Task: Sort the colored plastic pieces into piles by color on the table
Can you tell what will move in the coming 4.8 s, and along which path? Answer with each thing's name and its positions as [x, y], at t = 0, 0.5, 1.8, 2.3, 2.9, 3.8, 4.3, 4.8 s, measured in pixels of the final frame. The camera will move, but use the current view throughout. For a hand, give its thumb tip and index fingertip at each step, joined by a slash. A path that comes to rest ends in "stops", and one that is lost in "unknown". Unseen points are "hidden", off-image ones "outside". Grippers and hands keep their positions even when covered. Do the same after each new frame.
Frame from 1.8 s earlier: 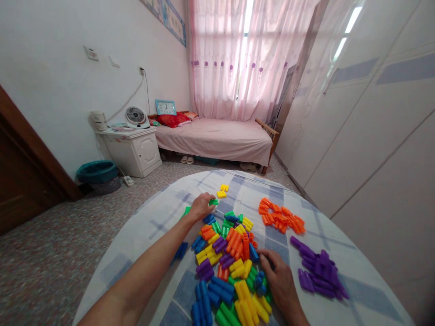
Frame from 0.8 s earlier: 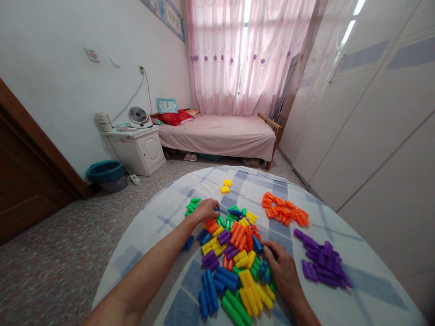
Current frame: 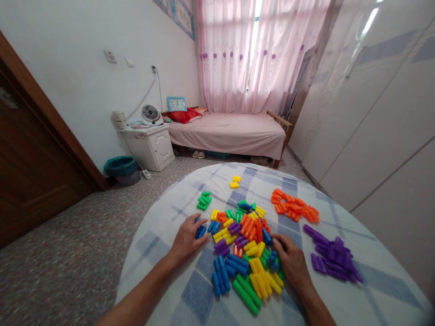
blue plastic piece: [214, 226] [214, 226] [189, 220] [189, 218] hidden hidden hidden hidden
short blue plastic piece: [245, 206] [245, 206] [245, 206] [245, 206] [211, 202] [198, 221] hidden hidden
orange plastic piece: [222, 217] [222, 217] [222, 217] [222, 217] [222, 217] [222, 217] [229, 208] [285, 208]
left hand: [207, 233]/[207, 222] [213, 232]/[214, 223] [196, 221]/[195, 217] [237, 205]/[240, 202] [209, 200]/[212, 196] [197, 210]/[202, 215] stops
right hand: [274, 240]/[268, 238] [274, 240]/[268, 238] [274, 240]/[267, 239] [274, 240]/[267, 238] [274, 240]/[267, 238] [229, 217]/[229, 212] [230, 210]/[230, 207] [293, 204]/[289, 204]

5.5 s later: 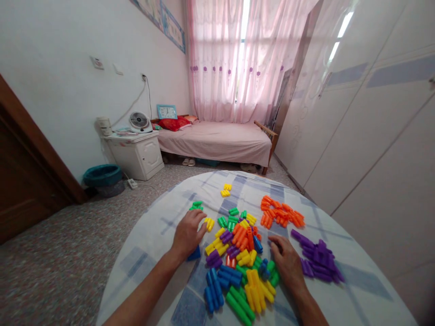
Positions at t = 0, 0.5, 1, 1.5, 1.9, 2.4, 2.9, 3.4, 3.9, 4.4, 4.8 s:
short yellow plastic piece: [209, 224] [213, 217] [225, 194] stops
short green plastic piece: [234, 212] [234, 212] [234, 212] [235, 211] [207, 200] [202, 204] [202, 204] hidden hidden hidden hidden
small green plastic piece: [243, 215] [243, 215] [243, 215] [243, 215] [243, 215] [243, 215] [239, 208] [195, 202] hidden hidden hidden
short green plastic piece: [222, 222] [222, 222] [222, 222] [222, 222] [222, 222] [222, 222] [222, 222] [222, 222] [222, 221] [197, 201] hidden
left hand: [205, 223]/[208, 218] [213, 221]/[214, 215] [224, 196]/[219, 189] [235, 214]/[235, 208] [208, 203]/[209, 199] [228, 210]/[232, 205] [241, 211]/[240, 203] [199, 201]/[197, 198] [220, 227]/[227, 221] [198, 203]/[198, 199] [224, 222]/[234, 218]

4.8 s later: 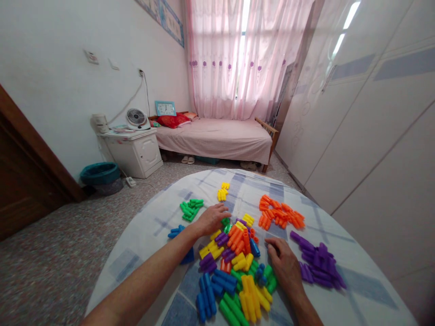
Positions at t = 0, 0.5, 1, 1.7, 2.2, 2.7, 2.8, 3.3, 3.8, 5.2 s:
short green plastic piece: [226, 221] [200, 202] [196, 203] hidden hidden hidden hidden hidden hidden hidden
short yellow plastic piece: [249, 219] [249, 219] [249, 219] [233, 193] stops
purple plastic piece: hidden hidden hidden [242, 222] [243, 222] [242, 220] [242, 220] [240, 220] [245, 216] [290, 257]
left hand: [220, 223]/[230, 218] [200, 205]/[201, 202] [237, 213]/[233, 206] [235, 196]/[232, 188] [236, 223]/[241, 220] [234, 220]/[237, 217] [234, 219]/[237, 217] [214, 228]/[218, 224] [222, 235]/[228, 233] [205, 262]/[208, 251]
right hand: [270, 245]/[265, 243] [270, 245]/[265, 243] [270, 245]/[265, 243] [271, 246]/[265, 243] [270, 245]/[265, 243] [271, 245]/[265, 243] [270, 245]/[265, 241] [259, 227]/[251, 219] [252, 221]/[249, 215] [277, 266]/[272, 256]

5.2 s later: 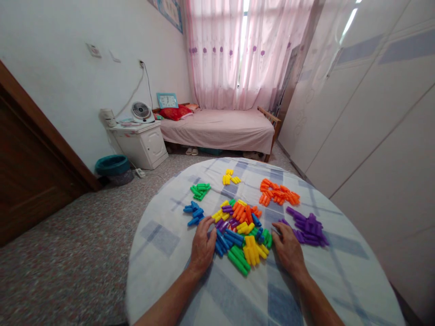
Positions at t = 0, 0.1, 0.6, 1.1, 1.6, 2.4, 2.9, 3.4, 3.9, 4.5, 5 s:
long blue plastic piece: [220, 243] [220, 243] [217, 245] [188, 219] [187, 217] [187, 217] [187, 217] [187, 217] [187, 217] hidden hidden
long green plastic piece: [239, 260] [239, 260] [239, 260] [239, 260] [239, 260] [239, 260] [239, 260] [244, 266] [242, 261] [191, 187] [192, 192]
left hand: [215, 228]/[217, 221] [212, 231]/[215, 224] [224, 248]/[224, 237] [192, 217]/[189, 212] [222, 235]/[226, 224] [218, 232]/[223, 229] [225, 235]/[228, 232] [243, 275]/[244, 258] [247, 272]/[242, 257] [194, 185]/[189, 189] [221, 205]/[223, 203]

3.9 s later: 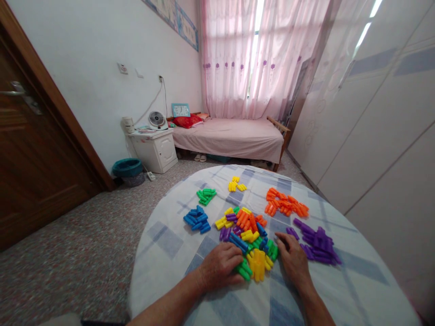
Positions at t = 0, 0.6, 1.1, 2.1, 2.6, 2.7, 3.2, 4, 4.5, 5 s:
long green plastic piece: [244, 270] [197, 191] [197, 196] stops
green plastic piece: [272, 250] [272, 250] [272, 250] [268, 235] [210, 192] hidden hidden hidden hidden hidden
small blue plastic piece: hidden [263, 243] [263, 243] [263, 243] [263, 243] [263, 243] [262, 237] [189, 213] [193, 213] hidden
left hand: [248, 281]/[244, 265] [200, 189]/[195, 193] [225, 210]/[227, 208] [270, 242]/[266, 229] [213, 195]/[209, 188] [222, 201]/[221, 194] [265, 240]/[260, 236] [186, 210]/[186, 210] [236, 242]/[239, 235] [231, 214]/[233, 212]
right hand: [279, 239]/[274, 235] [280, 239]/[275, 235] [280, 239]/[275, 235] [282, 238]/[274, 235] [280, 239]/[275, 236] [281, 239]/[274, 236] [280, 240]/[274, 236] [281, 240]/[275, 235] [278, 241]/[272, 237] [258, 283]/[249, 259]

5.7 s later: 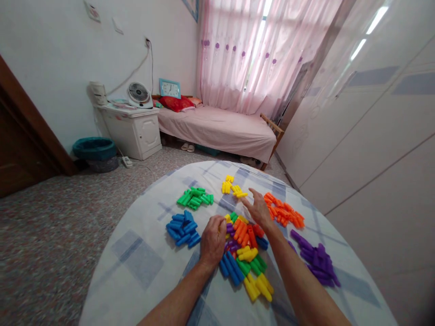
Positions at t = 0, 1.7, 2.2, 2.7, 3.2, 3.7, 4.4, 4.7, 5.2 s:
long yellow plastic piece: [252, 287] hidden [237, 185] [239, 187] [239, 187] hidden hidden hidden hidden
yellow plastic piece: [265, 287] [265, 287] [265, 287] [252, 287] [253, 209] [236, 185] hidden hidden hidden
yellow plastic piece: [247, 254] [247, 254] [247, 254] [247, 254] [247, 254] [247, 254] [245, 254] [252, 255] [245, 200]

